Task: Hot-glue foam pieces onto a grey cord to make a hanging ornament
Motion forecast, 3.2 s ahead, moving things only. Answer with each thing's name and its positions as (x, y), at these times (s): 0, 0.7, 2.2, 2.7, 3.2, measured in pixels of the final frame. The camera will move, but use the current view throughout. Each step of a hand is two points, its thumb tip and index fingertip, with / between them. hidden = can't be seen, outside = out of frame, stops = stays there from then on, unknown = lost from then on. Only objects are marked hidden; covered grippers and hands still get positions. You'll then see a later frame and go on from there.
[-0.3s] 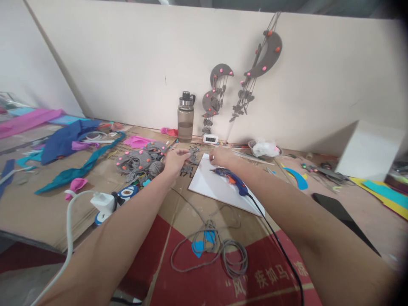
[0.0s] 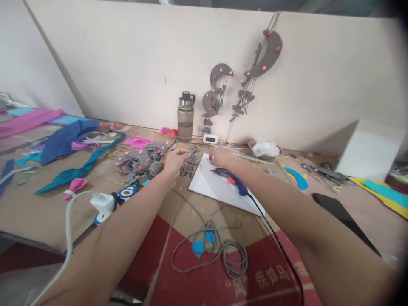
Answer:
small grey foam cutout: (192, 154) (201, 160) stops
left hand: (192, 154)/(189, 153) (203, 160)/(200, 159) (187, 155)/(186, 152) (191, 157)/(185, 154) (189, 152)/(188, 152)

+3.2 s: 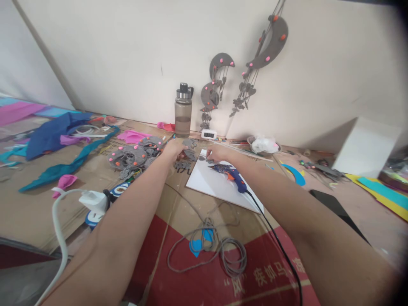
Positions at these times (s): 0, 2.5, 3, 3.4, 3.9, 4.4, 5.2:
right hand: (210, 160)/(207, 159) (213, 161)/(212, 158) (213, 161)/(211, 158) (213, 161)/(212, 159) (210, 157)/(211, 155) (214, 153)/(212, 154) (234, 182)/(241, 180)

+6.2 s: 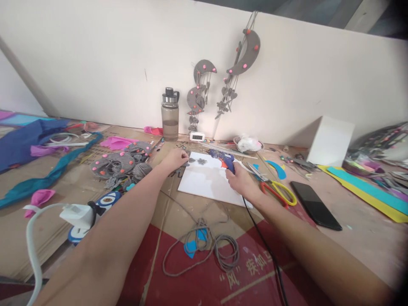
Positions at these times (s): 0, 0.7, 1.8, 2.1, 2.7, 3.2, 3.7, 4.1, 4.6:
blue hot glue gun: (224, 159) (231, 123) (212, 160) (209, 157) (206, 160) stops
right hand: (227, 170)/(228, 169) (233, 138)/(235, 136) (213, 168)/(212, 165) (210, 167)/(210, 160) (208, 169)/(208, 162) stops

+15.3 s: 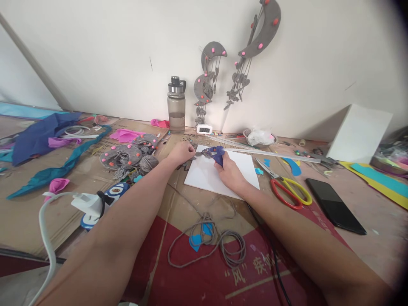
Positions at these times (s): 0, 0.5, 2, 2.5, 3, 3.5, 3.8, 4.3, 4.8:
blue hot glue gun: (215, 154) (226, 148) (238, 166) stops
grey cord with blue foam hearts: (208, 241) (208, 241) (208, 241) (208, 241) (208, 241) (210, 237) (214, 247) (215, 252) (207, 227)
right hand: (216, 163)/(217, 157) (223, 156)/(223, 153) (242, 158)/(246, 155) (218, 208)/(213, 200) (212, 216)/(206, 208) (223, 206)/(219, 210) (230, 199)/(229, 203) (236, 225)/(236, 219) (219, 211)/(215, 210)

